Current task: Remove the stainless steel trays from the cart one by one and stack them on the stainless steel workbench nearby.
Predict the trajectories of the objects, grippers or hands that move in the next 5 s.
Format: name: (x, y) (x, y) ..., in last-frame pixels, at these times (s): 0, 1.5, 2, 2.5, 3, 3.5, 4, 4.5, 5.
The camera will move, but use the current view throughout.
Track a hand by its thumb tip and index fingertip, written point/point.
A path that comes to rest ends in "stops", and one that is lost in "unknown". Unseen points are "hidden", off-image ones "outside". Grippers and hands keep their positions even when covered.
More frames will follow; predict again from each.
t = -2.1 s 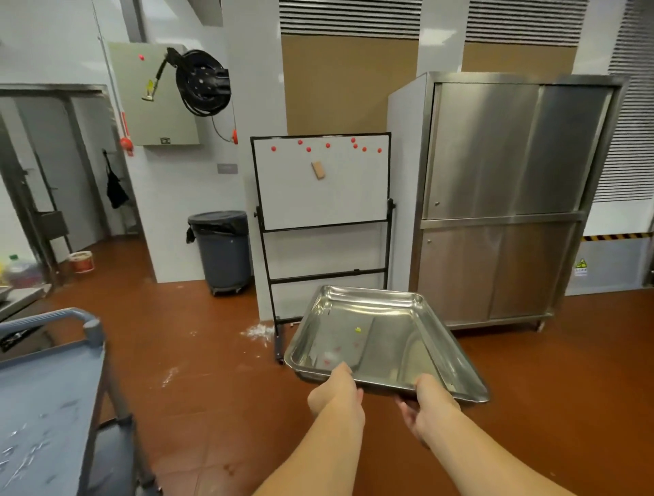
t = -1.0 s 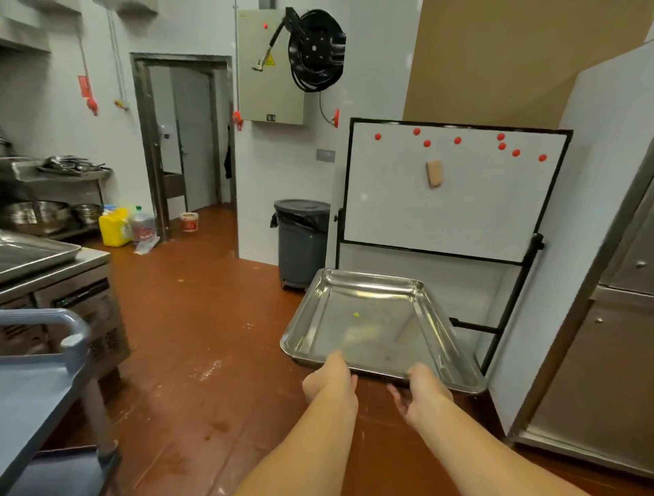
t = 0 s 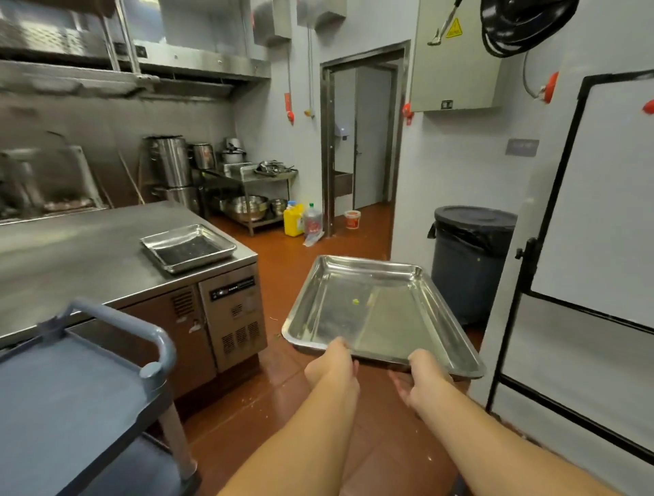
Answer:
stainless steel tray: (374, 313) (240, 238) (208, 238) (202, 239) (199, 232) (188, 234) (187, 233) (188, 235) (186, 238)
left hand: (349, 341)/(342, 348) (235, 253)/(234, 259) (204, 251)/(202, 256) (201, 254)/(202, 260) (200, 252)/(205, 253) (190, 257)/(195, 260) (191, 256)/(189, 255) (179, 265)/(180, 267) (178, 265)/(177, 267)
right hand: (406, 364)/(407, 359) (264, 256)/(263, 258) (233, 251)/(233, 255) (226, 254)/(224, 259) (221, 245)/(219, 251) (213, 248)/(212, 253) (211, 245)/(216, 247) (221, 248)/(220, 250) (222, 254)/(218, 257)

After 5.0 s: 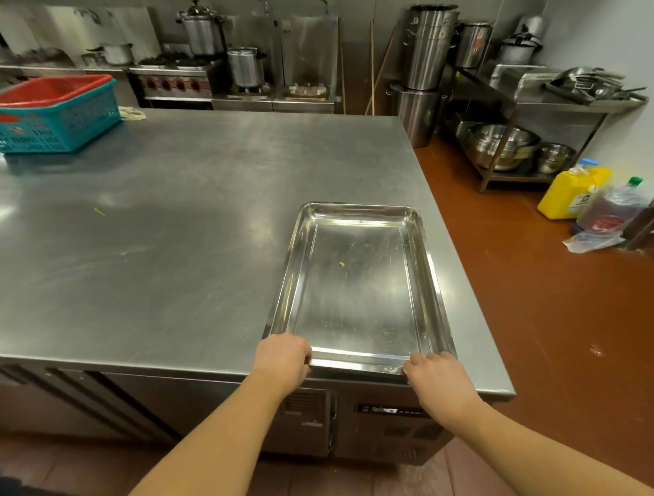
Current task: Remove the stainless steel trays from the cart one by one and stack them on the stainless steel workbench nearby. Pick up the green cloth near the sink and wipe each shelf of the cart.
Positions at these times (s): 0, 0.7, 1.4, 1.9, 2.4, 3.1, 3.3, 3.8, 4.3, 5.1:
stainless steel tray: (360, 282) (360, 290) (343, 272) (346, 278) (349, 278) (346, 279) (346, 280) (345, 279) (328, 299) (328, 299)
left hand: (308, 358)/(307, 357) (287, 367)/(296, 368) (302, 348)/(305, 348) (306, 354)/(306, 355) (302, 371)/(304, 364) (308, 355)/(311, 351) (306, 355)/(309, 351) (307, 358)/(308, 351) (274, 283)/(277, 281) unknown
right hand: (422, 376)/(409, 368) (416, 387)/(403, 373) (408, 355)/(404, 347) (408, 366)/(404, 362) (401, 365)/(400, 359) (401, 360)/(402, 357) (400, 362)/(401, 358) (404, 373)/(402, 362) (311, 297)/(326, 285) outside

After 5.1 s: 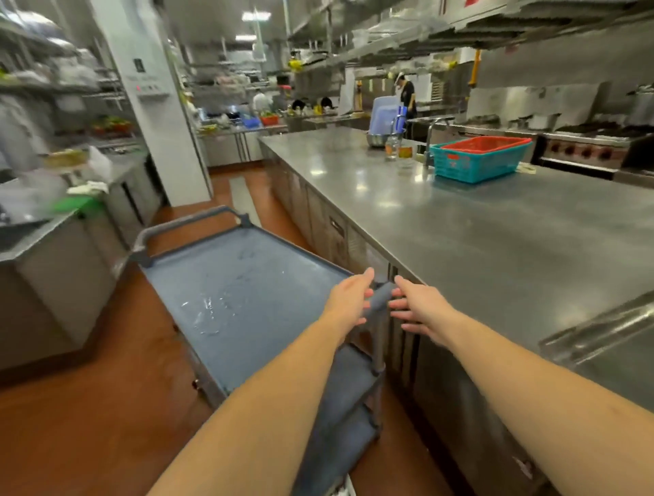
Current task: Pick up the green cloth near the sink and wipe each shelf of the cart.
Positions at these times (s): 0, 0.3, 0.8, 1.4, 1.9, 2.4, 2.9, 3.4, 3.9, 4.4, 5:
left hand: (370, 269)/(373, 278) (200, 296)/(214, 304) outside outside outside outside outside/(11, 200) (34, 178)/(42, 182) (55, 172)/(61, 177) (70, 170)/(75, 174) (61, 179)/(66, 183)
right hand: (394, 277)/(387, 293) (229, 291)/(228, 307) outside outside outside outside (31, 190)/(36, 198) (56, 175)/(60, 182) (62, 163)/(65, 169) (84, 162)/(87, 168) (73, 173)/(77, 179)

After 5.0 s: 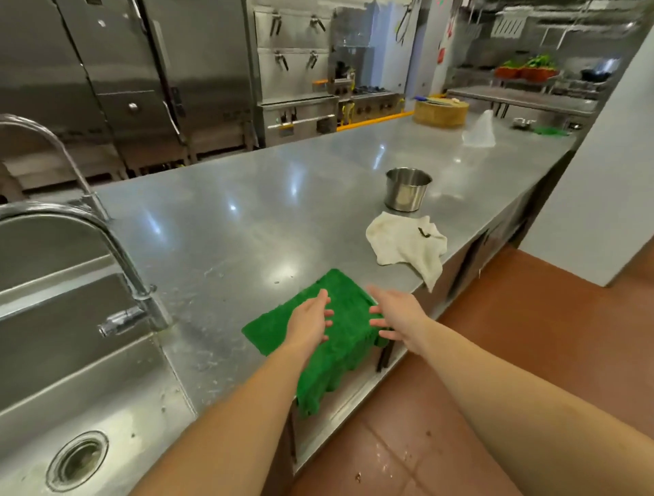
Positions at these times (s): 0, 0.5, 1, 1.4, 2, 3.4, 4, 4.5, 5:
green cloth: (329, 332) (329, 332) (329, 332) (329, 332) (329, 330) outside hidden hidden hidden
left hand: (322, 289)/(332, 299) (306, 294)/(311, 302) (307, 332)/(310, 337) (297, 361)/(301, 362) (296, 346)/(303, 350) outside unknown
right hand: (370, 286)/(372, 294) (345, 293)/(352, 306) (349, 336)/(343, 316) (351, 328)/(347, 314) (351, 312)/(352, 317) outside unknown

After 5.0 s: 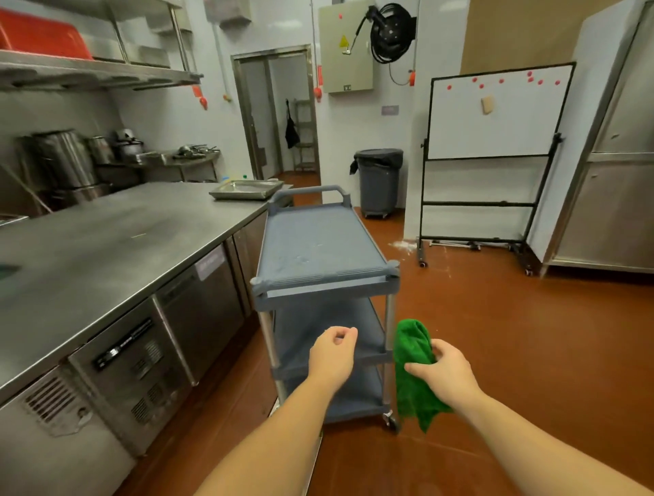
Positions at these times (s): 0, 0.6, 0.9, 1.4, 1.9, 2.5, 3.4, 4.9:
green cloth: (416, 372) (397, 291) (392, 269) (407, 262) (424, 264) (381, 275) (369, 267) (353, 227)
left hand: (353, 328)/(355, 333) (362, 273)/(360, 273) (358, 261)/(356, 256) (375, 267)/(370, 253) (375, 259)/(356, 253) (341, 293)/(327, 286) (350, 262)/(339, 266) (338, 226)/(332, 229)
right hand: (403, 366)/(414, 351) (387, 287)/(395, 278) (381, 264)/(389, 254) (399, 255)/(406, 249) (418, 257)/(422, 252) (375, 269)/(377, 261) (363, 262)/(363, 258) (351, 223)/(349, 219)

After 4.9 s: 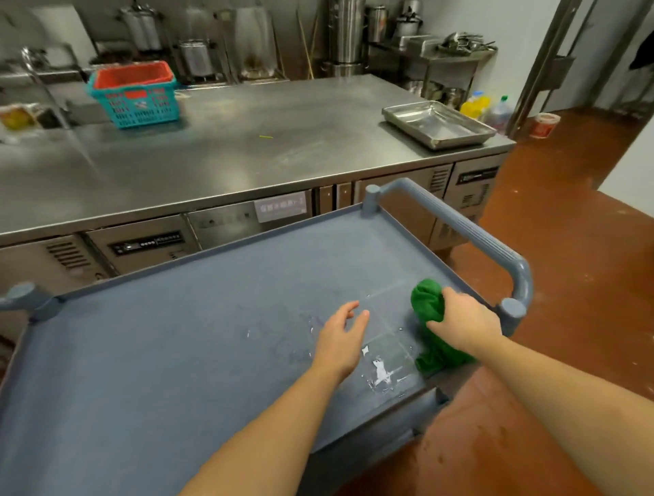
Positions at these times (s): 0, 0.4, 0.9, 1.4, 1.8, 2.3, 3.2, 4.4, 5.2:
green cloth: (434, 327) (435, 333) (400, 346) (388, 350) (440, 318) (425, 325) (221, 412) (217, 449) (380, 369)
left hand: (365, 311)/(361, 302) (370, 317)/(364, 309) (310, 345)/(308, 335) (298, 349)/(297, 339) (357, 320)/(353, 313) (349, 324)/(346, 318) (141, 415)/(154, 402) (168, 425)/(178, 411) (301, 365)/(302, 355)
right hand: (426, 319)/(441, 303) (425, 323)/(442, 309) (393, 343)/(400, 323) (397, 338)/(393, 322) (452, 298)/(449, 284) (413, 318)/(423, 300) (202, 428)/(201, 390) (236, 430)/(226, 406) (384, 363)/(374, 345)

